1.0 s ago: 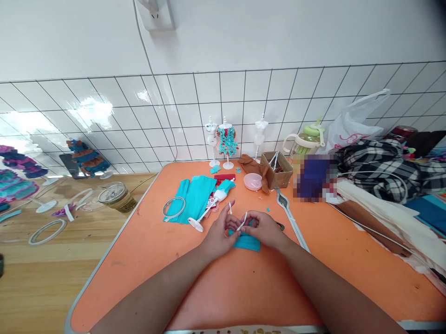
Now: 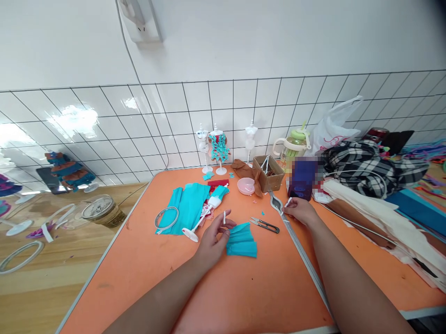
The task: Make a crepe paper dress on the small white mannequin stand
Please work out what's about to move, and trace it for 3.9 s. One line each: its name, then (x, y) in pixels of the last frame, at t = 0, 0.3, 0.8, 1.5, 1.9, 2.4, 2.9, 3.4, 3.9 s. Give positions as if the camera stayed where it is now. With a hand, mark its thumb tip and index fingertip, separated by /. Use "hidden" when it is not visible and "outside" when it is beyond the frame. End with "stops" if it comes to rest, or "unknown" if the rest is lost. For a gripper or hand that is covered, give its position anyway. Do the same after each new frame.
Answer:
short white double-sided tape piece: (224, 218) (225, 219) (227, 217) (234, 219) (240, 224) (236, 224) (233, 226) stops
left hand: (230, 230)/(229, 210) (229, 226)/(231, 213) (229, 223)/(233, 211) (230, 254)/(240, 214) (239, 238)/(243, 225) (234, 231)/(239, 231) (232, 231)/(236, 234) (233, 231)/(238, 234) (235, 234)/(238, 237)
right hand: (282, 209)/(287, 209) (281, 211)/(287, 205) (237, 228)/(231, 223) (242, 228)/(236, 226) (246, 223)/(246, 225) (238, 227)/(235, 228) (237, 230)/(232, 231) (238, 230)/(233, 229) (238, 229)/(237, 232)

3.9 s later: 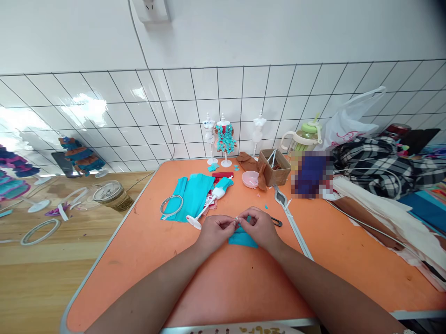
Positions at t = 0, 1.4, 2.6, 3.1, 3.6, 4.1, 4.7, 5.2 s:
left hand: (237, 224)/(240, 227) (231, 222)/(232, 227) (235, 236)/(236, 239) (234, 234)/(231, 232) (240, 241)/(233, 228) stops
right hand: (240, 220)/(239, 222) (280, 157)/(277, 152) (244, 232)/(244, 237) (238, 214)/(237, 218) (237, 221)/(239, 224) stops

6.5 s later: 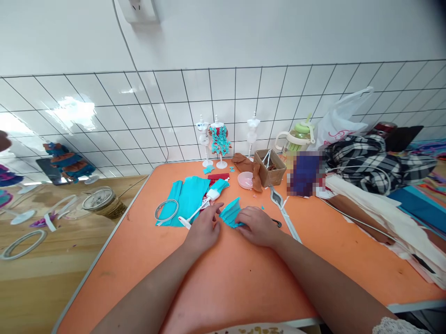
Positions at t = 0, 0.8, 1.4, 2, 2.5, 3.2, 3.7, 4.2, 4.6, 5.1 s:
small pleated turquoise crepe paper piece: (231, 214) (234, 230) (239, 233) (226, 215) (243, 218) (245, 223) (250, 229) (265, 220) (253, 206) (254, 206)
small white mannequin stand with turquoise bodice: (212, 195) (212, 195) (212, 195) (212, 195) (212, 195) (214, 193) (218, 186) (224, 196) (226, 198) (227, 199)
left hand: (217, 223)/(223, 205) (224, 231)/(230, 204) (229, 221)/(229, 223) (224, 204)/(224, 202) (231, 210)/(233, 213) (219, 200)/(209, 195) (224, 191)/(215, 187) (223, 222)/(223, 220) (243, 218)/(253, 203) (247, 216)/(252, 218)
right hand: (239, 228)/(237, 226) (233, 229)/(231, 228) (235, 225)/(242, 220) (245, 211)/(245, 211) (246, 210)/(245, 201) (251, 213)/(248, 208) (248, 210)/(248, 208) (260, 186)/(259, 185) (263, 181)/(262, 178) (261, 181)/(269, 172)

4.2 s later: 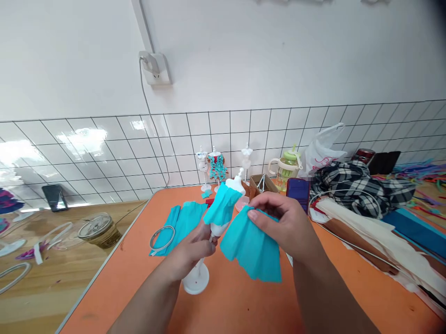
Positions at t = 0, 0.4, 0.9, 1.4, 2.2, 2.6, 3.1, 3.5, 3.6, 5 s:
small pleated turquoise crepe paper piece: (254, 245) (243, 232) (245, 232) (247, 233) (244, 224) (234, 218) (233, 225) (237, 223) (239, 222) (231, 210)
small white mannequin stand with turquoise bodice: (220, 222) (220, 224) (221, 225) (221, 225) (222, 227) (217, 225) (218, 218) (229, 217) (231, 217) (227, 220)
left hand: (218, 248)/(218, 247) (233, 243)/(245, 229) (237, 241)/(245, 244) (236, 234)/(232, 252) (232, 231)/(235, 238) (213, 222)/(212, 231) (211, 221)/(221, 224) (213, 226)/(228, 226) (213, 225)/(228, 229) (205, 210)/(228, 210)
right hand: (249, 213)/(248, 211) (251, 208)/(251, 205) (250, 208)/(257, 200) (250, 213)/(251, 192) (238, 220)/(250, 184) (258, 210)/(258, 181) (250, 211)/(249, 199) (257, 207)/(257, 205) (256, 211)/(258, 207) (250, 204)/(251, 203)

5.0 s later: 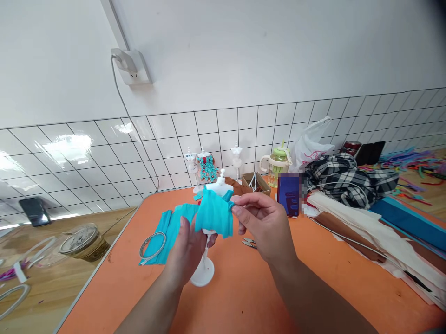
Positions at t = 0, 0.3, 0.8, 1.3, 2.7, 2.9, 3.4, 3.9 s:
small pleated turquoise crepe paper piece: (215, 214) (216, 219) (215, 223) (221, 228) (208, 241) (207, 240) (196, 242) (197, 243)
small white mannequin stand with turquoise bodice: (213, 225) (214, 225) (215, 225) (221, 232) (205, 239) (204, 236) (195, 237) (198, 238)
left hand: (188, 216)/(214, 214) (207, 242)/(220, 228) (214, 246)/(222, 217) unknown
right hand: (232, 208)/(234, 206) (234, 207)/(236, 205) (233, 208)/(236, 206) (229, 212)/(225, 191) (216, 227)/(214, 210) (218, 224)/(220, 225) (205, 234)/(208, 229) (211, 232)/(208, 230)

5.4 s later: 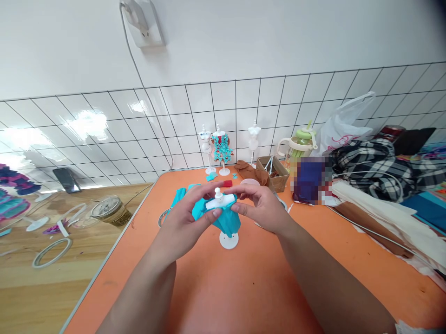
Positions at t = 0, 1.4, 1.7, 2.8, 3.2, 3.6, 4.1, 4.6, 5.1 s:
small pleated turquoise crepe paper piece: (224, 218) (222, 216) (217, 220) (210, 219) (211, 217) (213, 205) (224, 210) (220, 211) (210, 221)
small white mannequin stand with turquoise bodice: (222, 213) (221, 212) (216, 213) (212, 226) (212, 223) (210, 207) (217, 212) (217, 212) (209, 215)
left hand: (219, 208)/(221, 185) (244, 226)/(239, 215) (236, 221)/(232, 221) (223, 225)/(225, 215) (221, 223)/(227, 212) (207, 211)/(210, 207) (215, 214)/(218, 214) (212, 219)/(218, 217) (225, 220)/(222, 219)
right hand: (230, 207)/(225, 191) (230, 214)/(230, 202) (230, 227)/(226, 194) (224, 228)/(224, 204) (225, 223)/(221, 210) (210, 237)/(226, 175) (223, 215)/(223, 199) (218, 222)/(219, 195) (222, 224)/(234, 175)

